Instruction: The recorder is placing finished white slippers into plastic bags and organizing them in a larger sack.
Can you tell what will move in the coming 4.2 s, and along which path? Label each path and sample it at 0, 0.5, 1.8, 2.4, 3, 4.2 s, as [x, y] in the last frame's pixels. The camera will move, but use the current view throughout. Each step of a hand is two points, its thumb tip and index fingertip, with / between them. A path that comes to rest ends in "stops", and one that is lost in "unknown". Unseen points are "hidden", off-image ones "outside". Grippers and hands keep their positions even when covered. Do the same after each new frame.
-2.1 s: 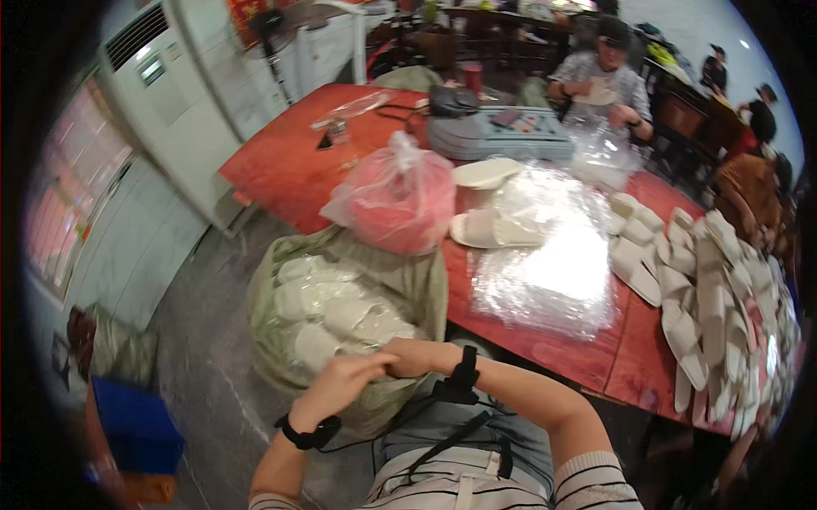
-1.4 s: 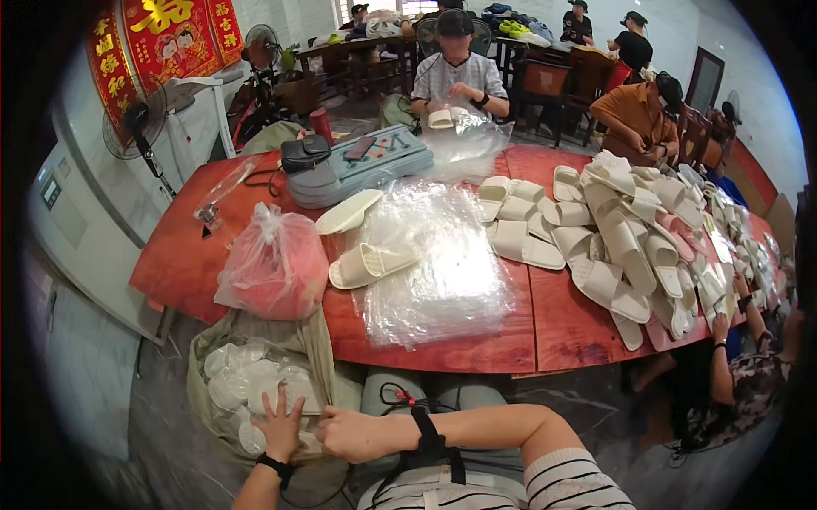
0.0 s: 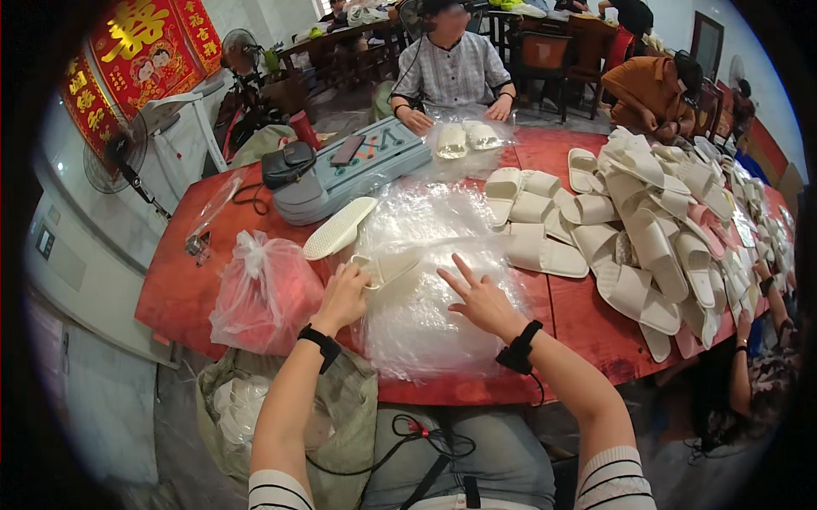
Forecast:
pair of white slippers: [651, 245] [651, 245] [653, 247] [643, 250] [625, 306] [613, 297]
single white slipper: [379, 272] [366, 256] stops
left hand: [362, 294]/[371, 284] [369, 272]/[381, 255] [457, 355]/[451, 310] [451, 353]/[440, 294] [454, 331]/[437, 272] [486, 398]/[468, 353]
right hand: [455, 314]/[442, 273] [471, 319]/[446, 283] [661, 271]/[665, 252] [660, 256]/[661, 246] [622, 318]/[633, 292] [598, 316]/[603, 306]

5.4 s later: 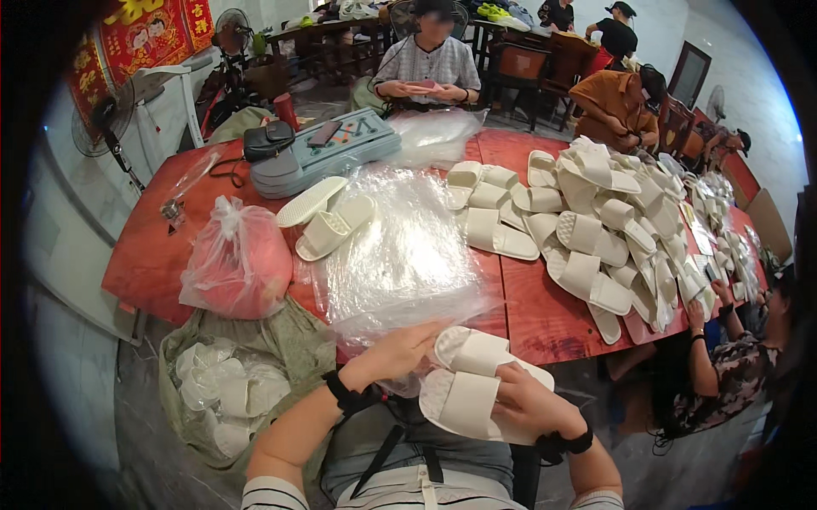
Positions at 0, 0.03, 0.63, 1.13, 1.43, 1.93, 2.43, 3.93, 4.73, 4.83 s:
pair of white slippers: [483, 386] [485, 387] [478, 394] [460, 342] [451, 308] [434, 306] [450, 291] [430, 277] [440, 285] [439, 289]
clear plastic bag: [408, 334] [411, 335] [425, 350] [453, 346] [457, 322] [440, 317] [460, 308] [439, 300] [448, 308] [446, 309]
left hand: [430, 343]/[446, 319] [427, 344]/[444, 319] [421, 356]/[438, 315] [496, 411]/[530, 381] [487, 404]/[526, 379] [485, 397]/[513, 368] [432, 376]/[410, 330] [399, 339]/[405, 341] [406, 343]/[410, 341] [404, 345]/[407, 343]
right hand: [494, 408]/[484, 394] [496, 412]/[485, 397] [499, 412]/[482, 392] [463, 378]/[460, 359] [448, 324]/[454, 313] [428, 325]/[437, 315] [445, 301]/[453, 296] [461, 355]/[449, 331] [512, 336]/[516, 318] [505, 342]/[512, 317]

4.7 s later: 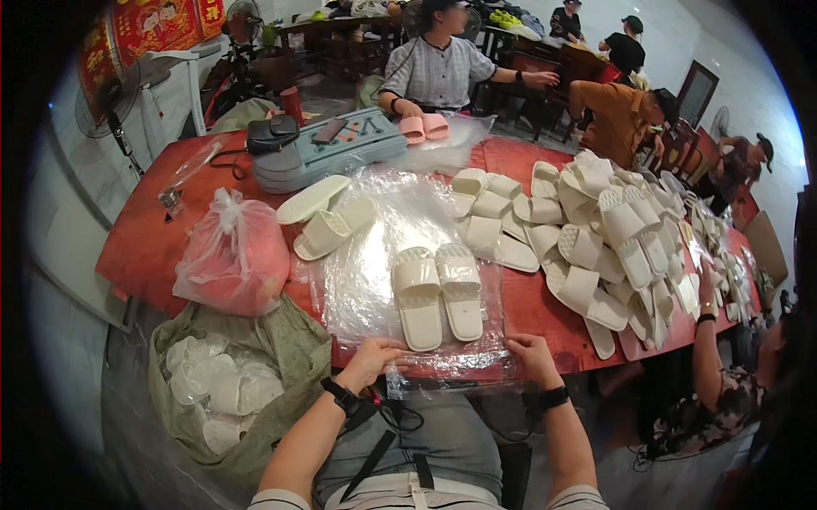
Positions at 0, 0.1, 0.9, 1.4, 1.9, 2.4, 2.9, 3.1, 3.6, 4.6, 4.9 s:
pair of white slippers: [438, 293] [437, 297] [445, 307] [434, 306] [317, 276] [230, 396] [244, 413] [229, 407] [254, 405] [237, 386] [237, 386]
clear plastic bag: [444, 316] [443, 317] [445, 317] [436, 313] [320, 288] [234, 408] [244, 417] [229, 414] [254, 410] [240, 390] [240, 390]
left hand: [401, 350]/[405, 348] [398, 352]/[402, 349] [380, 336]/[389, 321] [416, 358]/[421, 336] [331, 442]/[302, 409] [325, 467]/[329, 444] [304, 466]/[294, 438] [267, 441]/[252, 404] [278, 446]/[274, 389] [313, 375]/[314, 332] [360, 353]/[383, 325]
right hand: [506, 347]/[511, 329] [499, 353]/[507, 329] [484, 378]/[489, 363] [482, 336]/[462, 309] [408, 286]/[402, 244] [299, 424]/[266, 419] [308, 439]/[296, 446] [294, 437]/[280, 436] [318, 436]/[309, 434] [564, 289]/[567, 267] [619, 284]/[638, 274]

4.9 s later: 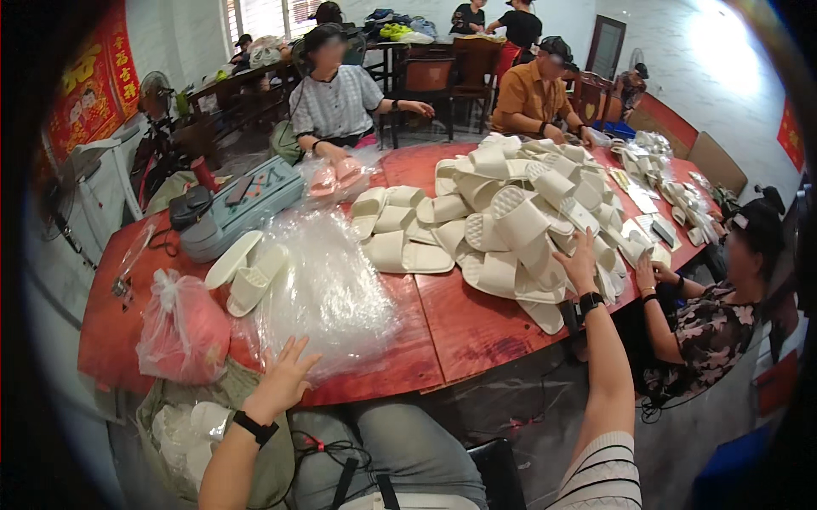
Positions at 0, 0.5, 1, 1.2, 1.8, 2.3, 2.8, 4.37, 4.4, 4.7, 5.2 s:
pair of white slippers: [527, 229] [538, 221] [438, 272] [404, 302] [405, 304] [464, 330] [434, 381] [381, 339] [379, 336] [368, 343] [374, 317]
clear plastic bag: hidden hidden [326, 299] [326, 299] [326, 299] [340, 303] [337, 299] [393, 329] [391, 327] [383, 332] [404, 324]
left hand: [306, 388]/[318, 358] [319, 379]/[335, 342] [354, 360]/[357, 335] [355, 360]/[365, 340] [330, 377]/[357, 365] [348, 359]/[360, 338] [355, 361]/[368, 337] [378, 377]/[388, 357] [379, 380]/[389, 359] [358, 380]/[364, 351] [386, 406]/[415, 370]
right hand: [556, 253]/[573, 238] [558, 221]/[557, 197] [464, 268]/[460, 253] [417, 303]/[411, 288] [425, 325]/[412, 312] [494, 340]/[484, 320] [470, 394]/[455, 380] [399, 356]/[397, 348] [396, 354]/[395, 345] [385, 362]/[383, 351] [392, 347]/[389, 338]

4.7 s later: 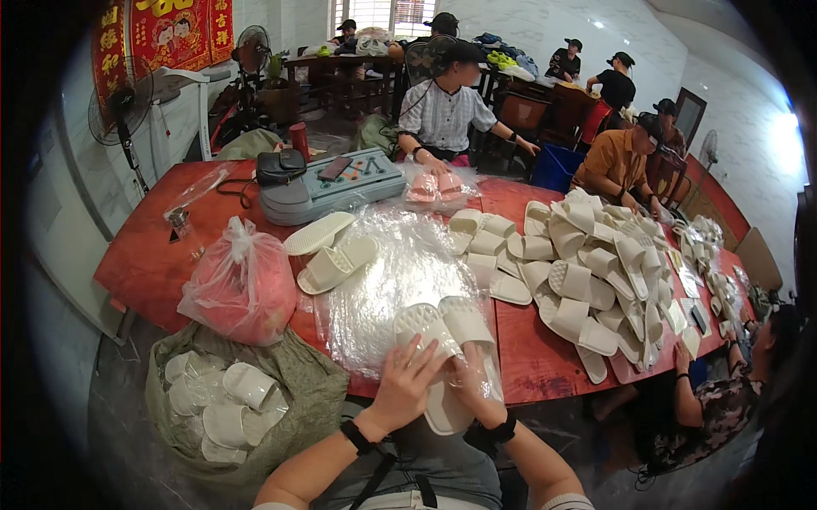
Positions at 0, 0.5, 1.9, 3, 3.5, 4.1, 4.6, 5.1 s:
pair of white slippers: [447, 351] [462, 328] [416, 305] [428, 309] [425, 323] [433, 326] [215, 339] [189, 431]
clear plastic bag: [447, 344] [470, 341] [426, 323] [427, 328] [422, 333] [443, 323] [256, 322] [214, 439]
green woven sack: [240, 405] [240, 405] [240, 405] [240, 405] [240, 405] [240, 405] [260, 405] [239, 418]
left hand: [427, 383]/[445, 358] [445, 413]/[486, 385] [371, 298]/[368, 286] [392, 353]/[397, 340] [380, 349]/[387, 336] [293, 379]/[289, 358] [193, 424]/[168, 409] [156, 459]/[143, 434]
right hand: [449, 372]/[451, 361] [460, 360]/[460, 351] [411, 324]/[409, 315] [501, 345]/[500, 301] [469, 374]/[469, 334] [482, 324]/[458, 309] [259, 320]/[222, 314] [216, 448]/[208, 451]

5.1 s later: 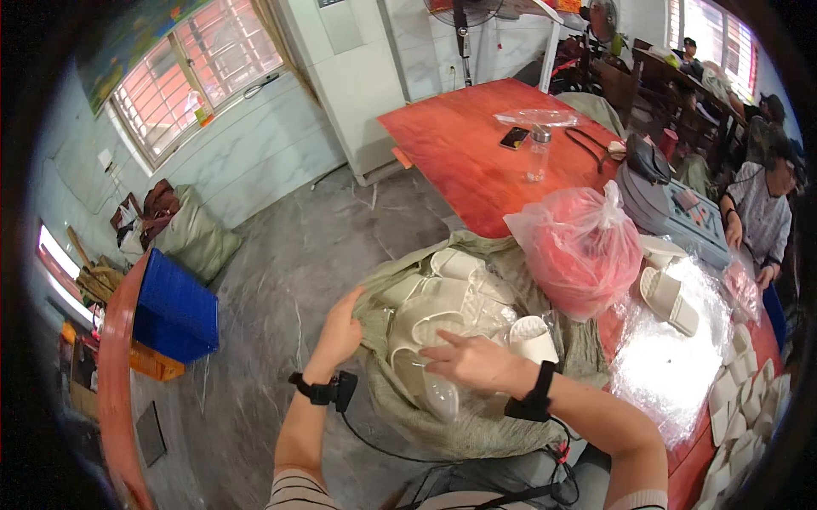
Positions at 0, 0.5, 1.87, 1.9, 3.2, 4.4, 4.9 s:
pair of white slippers: [431, 331] [424, 345] hidden hidden hidden [474, 326] [474, 326]
clear plastic bag: [431, 344] [423, 350] hidden hidden hidden [472, 328] [472, 328]
green woven sack: [470, 344] [450, 337] [549, 320] stops
left hand: [351, 317]/[358, 288] [304, 266]/[311, 255] [627, 425]/[660, 402] [629, 424]/[661, 400] [617, 418]/[643, 390] [620, 404]/[639, 395] [634, 385]/[642, 378]
right hand: [447, 367]/[431, 361] [438, 403]/[426, 396] [706, 498]/[713, 490] unknown

